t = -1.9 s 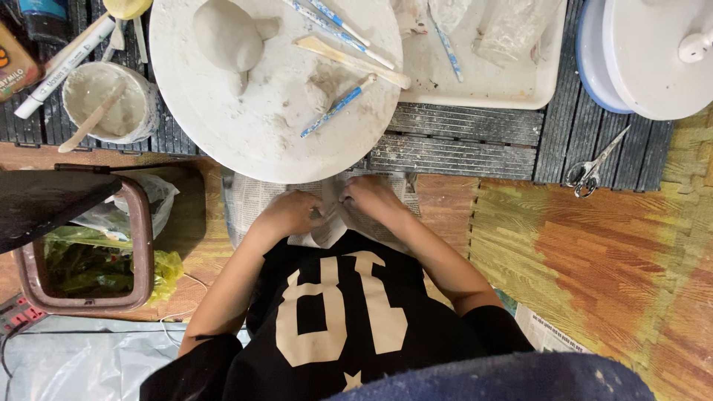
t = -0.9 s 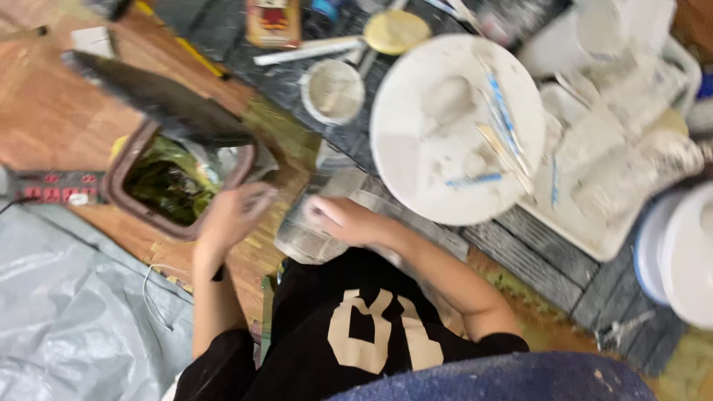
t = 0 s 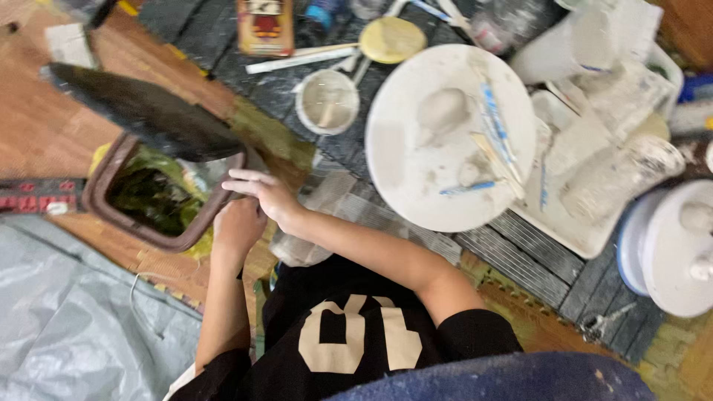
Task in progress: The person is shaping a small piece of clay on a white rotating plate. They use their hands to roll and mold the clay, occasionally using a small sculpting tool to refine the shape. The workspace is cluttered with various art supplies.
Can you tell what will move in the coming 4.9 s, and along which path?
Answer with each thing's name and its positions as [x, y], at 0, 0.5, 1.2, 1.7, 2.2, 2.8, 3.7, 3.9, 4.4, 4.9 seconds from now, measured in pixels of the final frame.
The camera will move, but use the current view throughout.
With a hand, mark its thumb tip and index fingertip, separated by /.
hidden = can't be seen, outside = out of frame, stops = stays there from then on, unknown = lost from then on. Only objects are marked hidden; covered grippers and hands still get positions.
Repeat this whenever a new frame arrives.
newspaper sheet: [354, 217] [383, 278] [407, 280] [434, 286] [453, 298] [450, 306] stops
small strip of clay: hidden hidden hidden hidden hidden [465, 269] [509, 257] [503, 253] [500, 250] [501, 241]
left hand: [260, 209]/[256, 212] [364, 258]/[355, 244] [315, 268]/[303, 271] [397, 270]/[394, 261] [504, 306]/[485, 311] [467, 270]/[476, 271] [506, 263]/[505, 255] [504, 259]/[504, 250] [498, 257]/[499, 248] [500, 247]/[491, 244]
right hand: [247, 184]/[228, 183] [438, 305]/[428, 290] [408, 320]/[397, 302] [377, 320]/[371, 310] [347, 293]/[335, 287] [461, 288]/[463, 271] [506, 260]/[517, 254] [505, 250]/[514, 247] [504, 249]/[512, 244] [504, 249]/[519, 234]

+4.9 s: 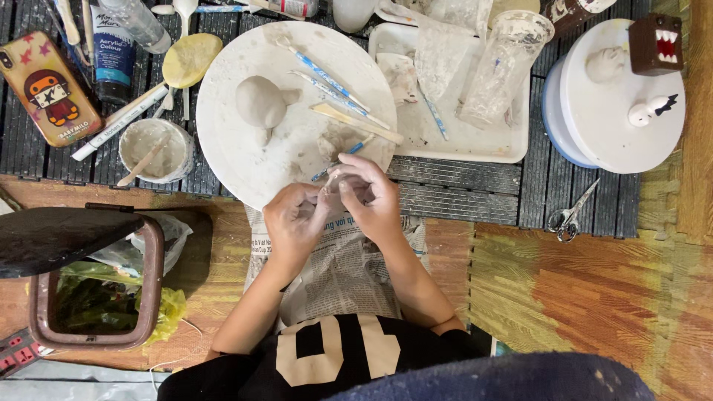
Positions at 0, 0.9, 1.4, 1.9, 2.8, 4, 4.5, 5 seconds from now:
small strip of clay: [330, 184] [339, 189] [338, 190] [335, 194] [335, 192] [339, 193] [343, 193] [334, 197]
left hand: [329, 192]/[322, 194] [342, 206]/[331, 200] [337, 203]/[327, 205] [338, 210]/[327, 204] [334, 207]/[323, 204] [334, 205]/[328, 208] [344, 208]/[337, 205] [324, 198]/[317, 205]
right hand: [341, 187]/[343, 163] [346, 186]/[361, 183] [346, 187]/[357, 186] [341, 194]/[339, 183] [346, 189]/[346, 174] [352, 185]/[350, 181] [347, 185]/[346, 179] [346, 199]/[347, 193]

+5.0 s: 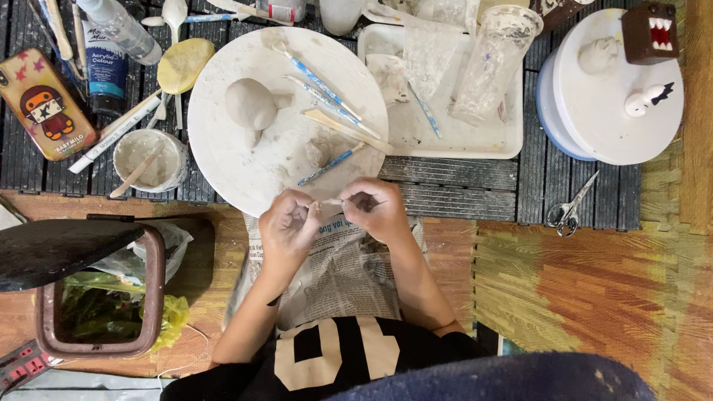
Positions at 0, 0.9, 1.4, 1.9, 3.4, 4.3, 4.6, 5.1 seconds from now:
small strip of clay: [330, 202] [338, 208] [338, 204] [342, 206] [341, 207] [344, 216] [344, 209] [336, 203]
left hand: [319, 203]/[313, 210] [324, 209]/[328, 229] [330, 211]/[327, 212] [336, 218]/[329, 216] [329, 212]/[333, 203] [340, 223]/[342, 214] [333, 215]/[332, 204] [329, 209]/[327, 197]

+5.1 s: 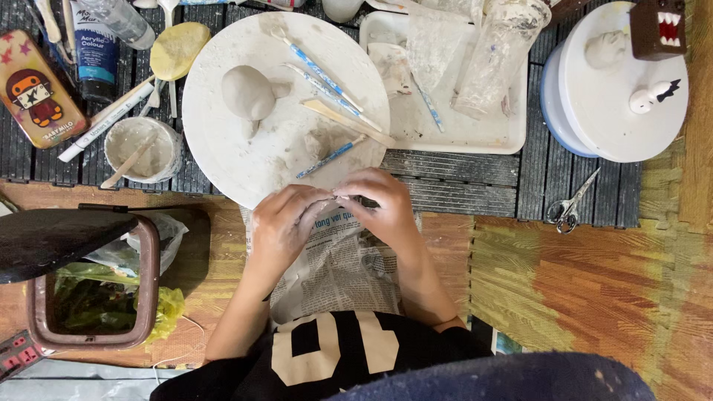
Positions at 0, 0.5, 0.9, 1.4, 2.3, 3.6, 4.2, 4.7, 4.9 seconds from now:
small strip of clay: [334, 198] [322, 206] [317, 201] [317, 200] [335, 187] [340, 192] [336, 197] [342, 196] [344, 198]
left hand: [328, 205]/[325, 192] [322, 201]/[323, 191] [312, 195]/[317, 192] [307, 196]/[310, 191] [331, 207]/[327, 194] [334, 206]/[330, 194] [329, 207]/[334, 194] [336, 209]/[334, 197] [335, 210]/[336, 198]
right hand: [338, 199]/[338, 188] [331, 210]/[331, 202] [330, 204]/[331, 200] [332, 202]/[334, 199] [339, 189]/[341, 184] [345, 193]/[344, 188] [347, 196]/[346, 192] [346, 189]/[350, 184] [350, 192]/[353, 186]

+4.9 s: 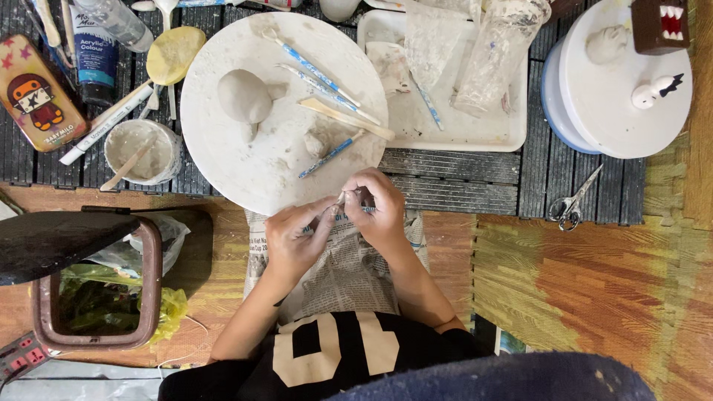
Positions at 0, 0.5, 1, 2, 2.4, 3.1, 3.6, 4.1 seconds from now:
small strip of clay: [341, 198] [339, 200] [324, 204] [331, 203] [327, 194] [272, 202] [258, 215] [206, 227]
left hand: [333, 211]/[333, 198] [333, 208]/[334, 198] [318, 210]/[322, 202] [327, 212]/[327, 200] [322, 203]/[320, 188] [293, 196]/[287, 193] [274, 212]/[265, 205] [221, 219]/[211, 213]
right hand: [347, 192]/[350, 187] [351, 196]/[350, 192] [373, 175]/[369, 172] [338, 214]/[342, 183] [333, 200]/[327, 187] [366, 211]/[375, 207] [343, 225]/[344, 213] [318, 237]/[320, 231]

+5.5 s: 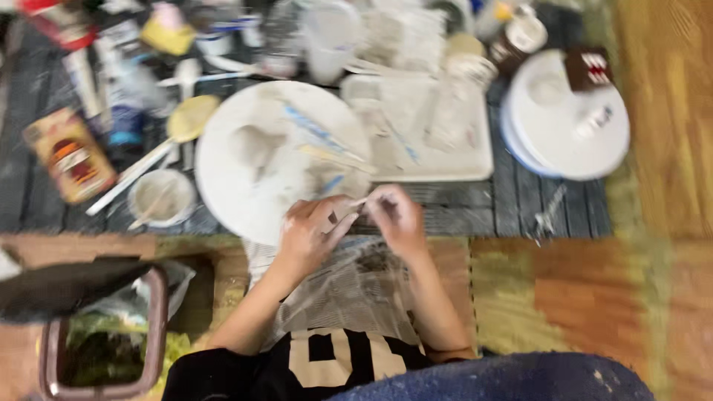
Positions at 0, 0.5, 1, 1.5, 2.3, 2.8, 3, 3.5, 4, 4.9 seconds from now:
small strip of clay: [359, 203] hidden hidden hidden [365, 214] [360, 221] [362, 225] [367, 234] [380, 242] [375, 230]
blue and white sculpting tool: [332, 184] [332, 184] [332, 184] [328, 190] [322, 201] [323, 205] [325, 206] [329, 209] stops
left hand: [354, 214]/[348, 199] [300, 210]/[297, 203] [302, 212]/[301, 203] [349, 181]/[346, 175] [290, 190]/[292, 185] [294, 196]/[292, 190] [297, 198]/[294, 192] [300, 202]/[298, 195] [306, 203]/[308, 187] [308, 196]/[279, 167]
right hand: [372, 198]/[373, 196] [393, 155]/[397, 138] [397, 151]/[395, 140] [404, 160]/[406, 159] [380, 215]/[387, 213] [367, 219]/[372, 210] [368, 213]/[370, 211] [372, 220]/[370, 213] [382, 224]/[379, 225] [385, 230]/[389, 224]

